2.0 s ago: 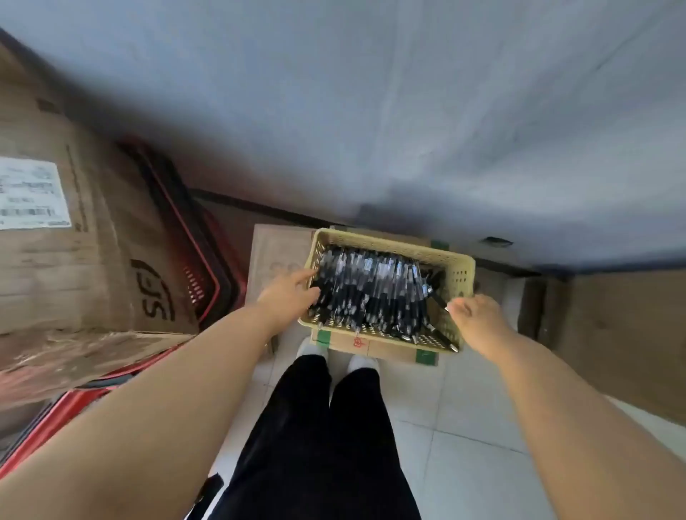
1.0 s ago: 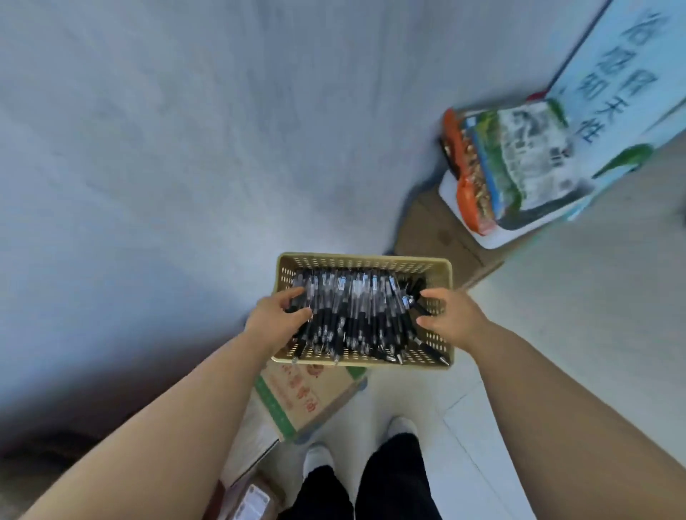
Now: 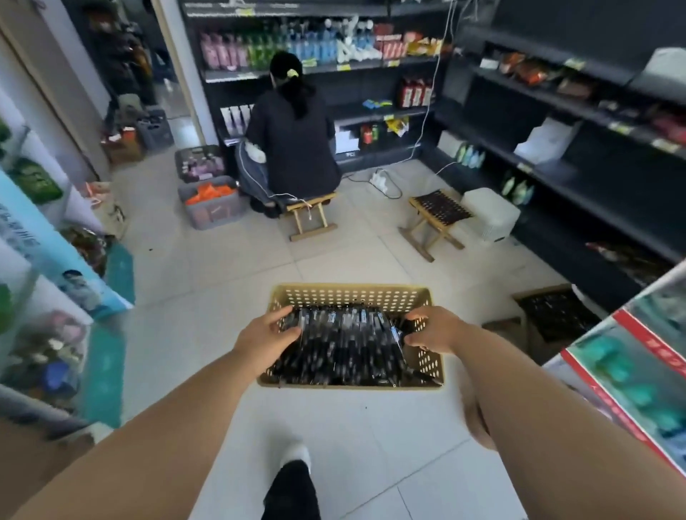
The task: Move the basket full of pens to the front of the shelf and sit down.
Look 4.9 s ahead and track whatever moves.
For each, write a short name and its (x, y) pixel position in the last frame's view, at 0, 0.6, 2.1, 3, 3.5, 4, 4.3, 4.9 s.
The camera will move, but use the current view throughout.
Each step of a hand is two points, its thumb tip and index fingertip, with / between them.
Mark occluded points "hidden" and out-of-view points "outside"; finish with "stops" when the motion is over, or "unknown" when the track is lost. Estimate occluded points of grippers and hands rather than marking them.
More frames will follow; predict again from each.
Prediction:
yellow plastic basket of pens: (352, 336) (431, 272) (505, 187) (507, 197) (489, 224) (506, 220) (506, 212) (497, 229)
left hand: (300, 328)/(293, 306) (403, 195)/(405, 186) (502, 109)/(510, 107) (516, 124)/(526, 122) (489, 159)/(497, 160) (486, 170)/(494, 168) (486, 161)/(493, 160) (483, 174)/(488, 176)
right hand: (404, 341)/(403, 317) (468, 228)/(474, 225) (552, 124)/(551, 128) (558, 140)/(558, 143) (528, 173)/(527, 175) (522, 178)/(522, 180) (521, 173)/(521, 173) (525, 183)/(518, 187)

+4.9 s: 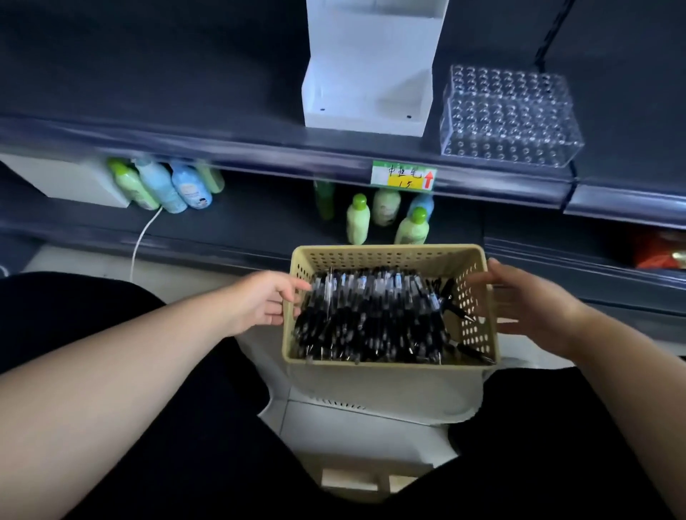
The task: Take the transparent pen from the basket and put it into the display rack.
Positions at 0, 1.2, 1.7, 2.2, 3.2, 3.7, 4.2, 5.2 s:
transparent pen with black grip: hidden hidden hidden hidden (648, 35) (632, 43) (594, 75) (602, 69)
transparent pen with black grip: hidden hidden hidden hidden (492, 78) (536, 41) (599, 24) (595, 69)
left hand: (286, 303)/(311, 292) (323, 277)/(337, 274) (334, 274)/(330, 258) (374, 289)/(356, 294) (492, 131)/(503, 116) (537, 81)/(550, 55) (591, 61)/(607, 35) (572, 114)/(579, 102)
right hand: (483, 264)/(463, 287) (452, 276)/(450, 284) (454, 287)/(452, 282) (436, 291)/(429, 286) (684, 4)/outside (653, 24)/(644, 23) (603, 57)/(599, 46) (607, 96)/(592, 87)

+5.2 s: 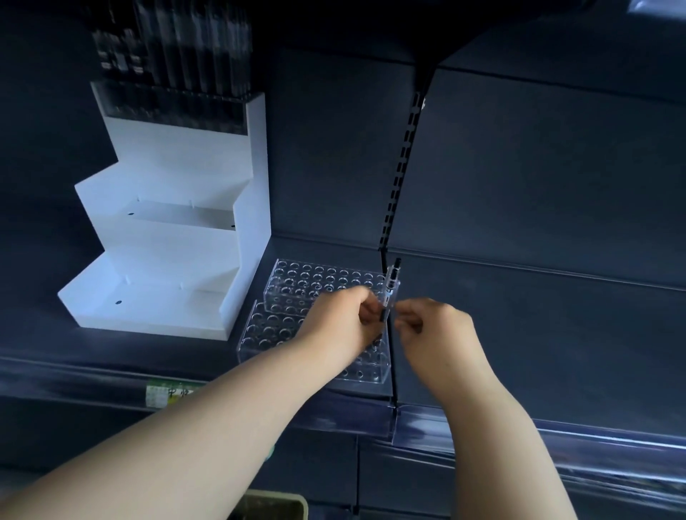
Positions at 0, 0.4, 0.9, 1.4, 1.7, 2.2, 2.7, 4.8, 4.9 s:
transparent pen with black grip: hidden hidden hidden hidden hidden hidden (210, 485) (392, 313) (392, 313)
transparent pen with black grip: hidden hidden hidden hidden hidden hidden outside (198, 305) (266, 295)
left hand: (380, 325)/(382, 316) (311, 349)/(319, 326) outside outside outside outside outside/(130, 511) (232, 333)/(235, 301) (294, 328)/(296, 303)
right hand: (403, 315)/(391, 302) (384, 346)/(378, 340) outside outside outside outside (193, 490)/(210, 478) (403, 316)/(407, 313) (417, 315)/(419, 306)

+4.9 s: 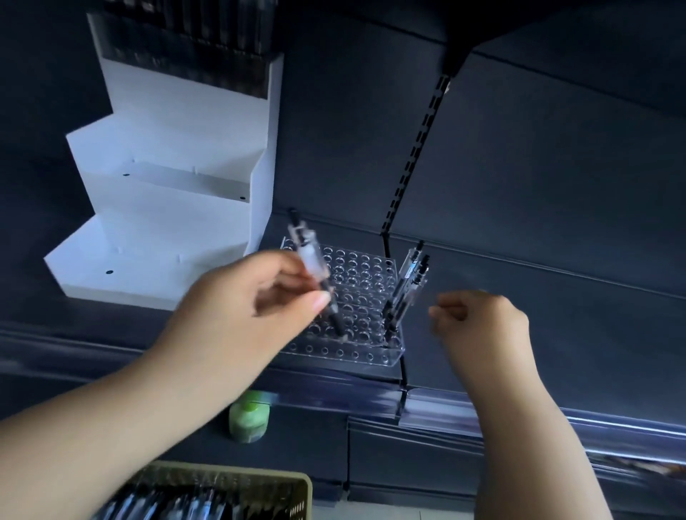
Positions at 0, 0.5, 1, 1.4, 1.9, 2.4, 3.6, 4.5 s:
transparent pen with black grip: (317, 274) (414, 286) (409, 314) (414, 313) (408, 310) (410, 315) stops
left hand: (341, 310)/(340, 284) (416, 300)/(418, 288) (402, 323)/(405, 314) (407, 324)/(405, 314) (399, 325)/(399, 313) (221, 417)/(235, 380) outside outside
right hand: (435, 302)/(435, 294) (436, 309)/(431, 299) (424, 321)/(417, 318) (420, 322)/(413, 319) (434, 325)/(417, 326) (338, 409)/(341, 396) outside outside

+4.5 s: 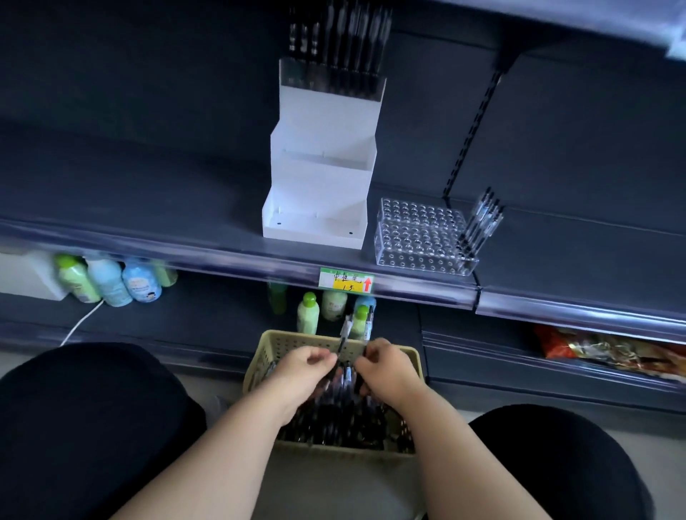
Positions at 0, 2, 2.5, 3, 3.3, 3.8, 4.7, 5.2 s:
transparent pen with black grip: (366, 341) (468, 205) (476, 200) hidden hidden hidden hidden hidden
transparent pen with black grip: (340, 345) hidden (435, 181) (466, 216) (465, 223) hidden hidden hidden
right hand: (358, 359)/(359, 361) (473, 186)/(472, 185) (495, 184)/(494, 179) (519, 196)/(515, 192) (511, 199)/(504, 199) (487, 199)/(481, 191) (339, 409)/(338, 404) (332, 386)/(334, 386)

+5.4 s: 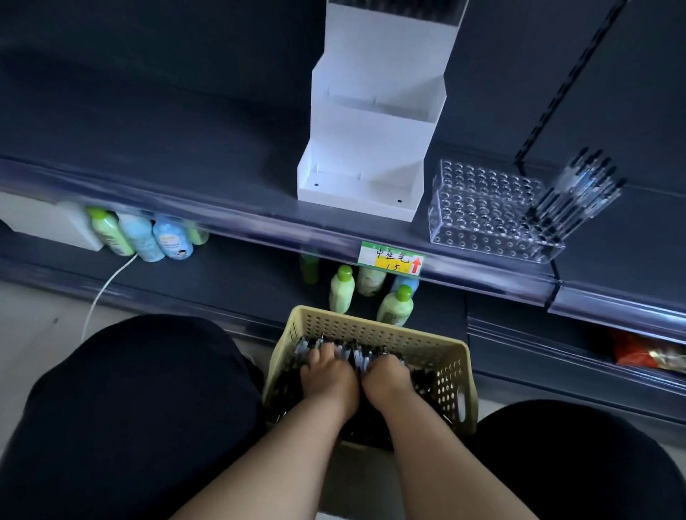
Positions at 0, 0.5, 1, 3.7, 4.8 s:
transparent pen with black grip: hidden hidden (397, 315) (584, 189) hidden
transparent pen with black grip: hidden (352, 349) (365, 318) (495, 174) (563, 208)
left hand: (342, 367)/(342, 351) (355, 353)/(341, 356) (365, 329)/(364, 317) (507, 176)/(493, 159) (558, 215)/(561, 214)
right hand: (368, 370)/(371, 371) (361, 365)/(357, 377) (379, 333)/(393, 310) (614, 162)/(610, 140) (634, 169)/(623, 154)

